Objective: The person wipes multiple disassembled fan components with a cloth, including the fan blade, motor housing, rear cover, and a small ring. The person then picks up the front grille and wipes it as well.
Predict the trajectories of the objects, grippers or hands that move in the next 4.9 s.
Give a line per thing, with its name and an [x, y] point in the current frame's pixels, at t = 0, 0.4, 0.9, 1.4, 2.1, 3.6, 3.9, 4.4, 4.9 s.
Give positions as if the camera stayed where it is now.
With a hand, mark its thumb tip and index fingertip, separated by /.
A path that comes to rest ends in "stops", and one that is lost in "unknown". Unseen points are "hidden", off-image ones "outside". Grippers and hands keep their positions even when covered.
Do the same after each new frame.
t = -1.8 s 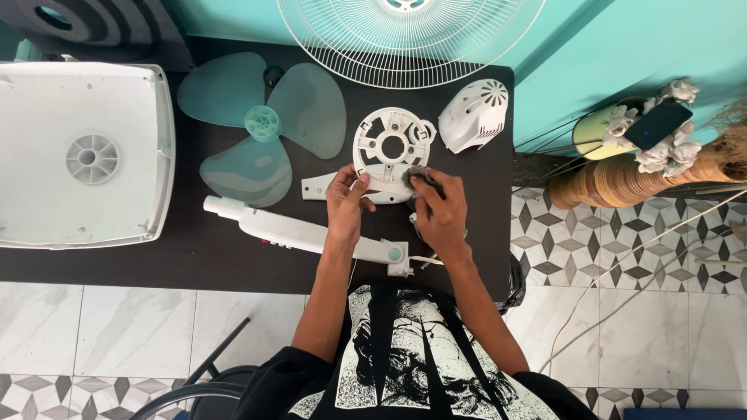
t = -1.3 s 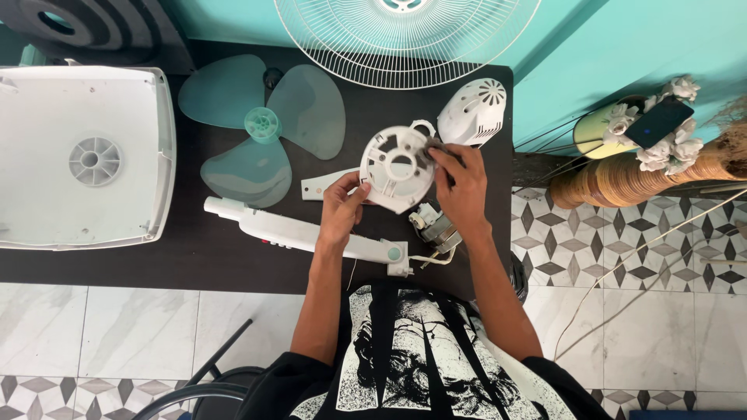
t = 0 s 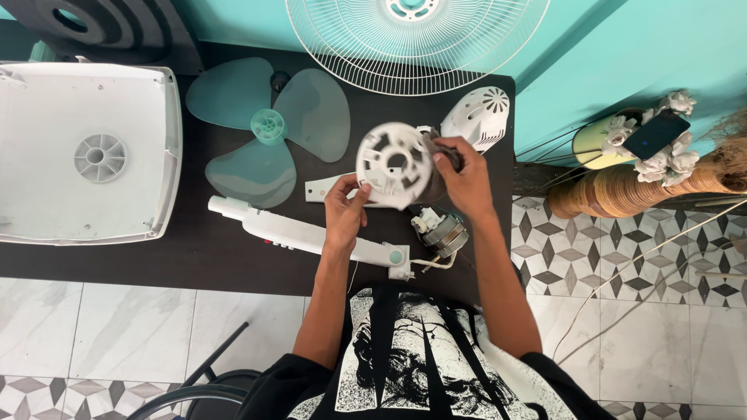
white round slotted motor cover plate: [394, 165] [381, 145] [402, 142] [389, 140] [403, 145] [397, 161] [405, 162] [392, 148] [382, 140]
gray-brown cloth: [439, 159] [420, 177] [397, 180] [411, 174] [434, 177] [410, 174] [426, 174] [430, 187] [406, 197]
left hand: [367, 185]/[367, 179] [369, 179]/[364, 177] [379, 177]/[384, 179] [376, 176]/[374, 178] [384, 176]/[386, 180] [401, 191]/[398, 191] [394, 192]/[390, 194] [374, 181]/[373, 185] [369, 174]/[367, 178]
right hand: [434, 158]/[435, 147] [415, 179]/[419, 168] [394, 195]/[391, 180] [407, 187]/[404, 174] [430, 184]/[431, 179] [398, 131]/[397, 124] [426, 121]/[423, 115] [436, 149]/[432, 144] [414, 180]/[421, 175]

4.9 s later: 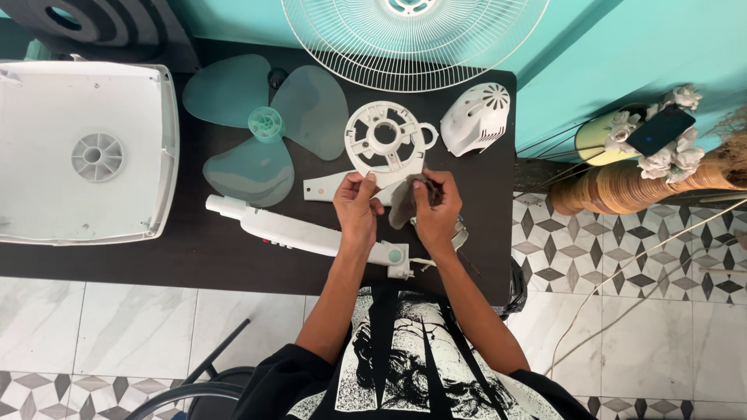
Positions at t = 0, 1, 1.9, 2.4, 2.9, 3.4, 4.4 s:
white round slotted motor cover plate: [384, 141] [389, 145] [393, 153] [387, 146] [391, 137] [394, 124] [385, 115]
gray-brown cloth: [407, 198] [419, 197] [420, 202] [422, 189] [418, 182] [399, 184] [409, 178]
left hand: [371, 175]/[368, 179] [397, 188]/[388, 191] [387, 182]/[383, 176] [395, 178]/[388, 167] [400, 166]/[392, 160] [377, 134]/[379, 132] [367, 113]/[358, 102]
right hand: [416, 182]/[423, 176] [403, 196]/[418, 193] [412, 198]/[422, 196] [420, 181]/[431, 182] [406, 177]/[415, 178] [410, 183]/[418, 179] [432, 172]/[436, 164]

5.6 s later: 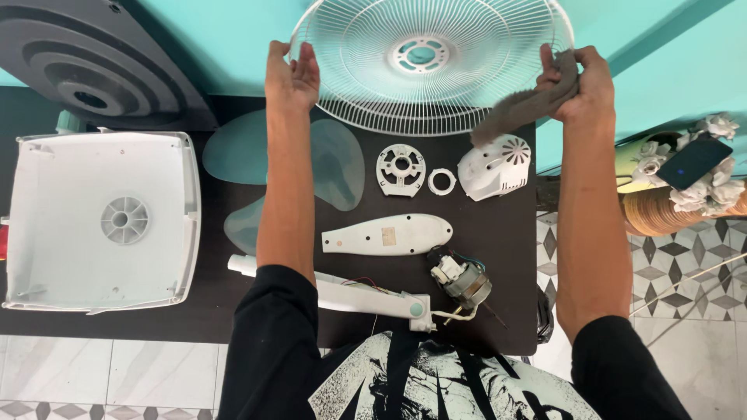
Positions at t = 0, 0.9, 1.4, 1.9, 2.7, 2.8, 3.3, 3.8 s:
gray-brown cloth: [528, 103] [494, 277] [486, 316] [474, 318] [436, 288] [444, 295] [450, 305] [429, 302]
white wire fan grille: [425, 56] [389, 189] [380, 230] [380, 238] stops
left hand: [285, 43]/[293, 57] [263, 231]/[276, 214] [264, 276]/[283, 266] [300, 283]/[283, 275] [318, 277]/[288, 278] stops
right hand: [573, 51]/[558, 54] [515, 221]/[500, 195] [490, 274]/[482, 248] [469, 279]/[473, 267] [439, 283]/[447, 276] [426, 283]/[435, 279] [409, 306]/[411, 287] [395, 324]/[385, 319]

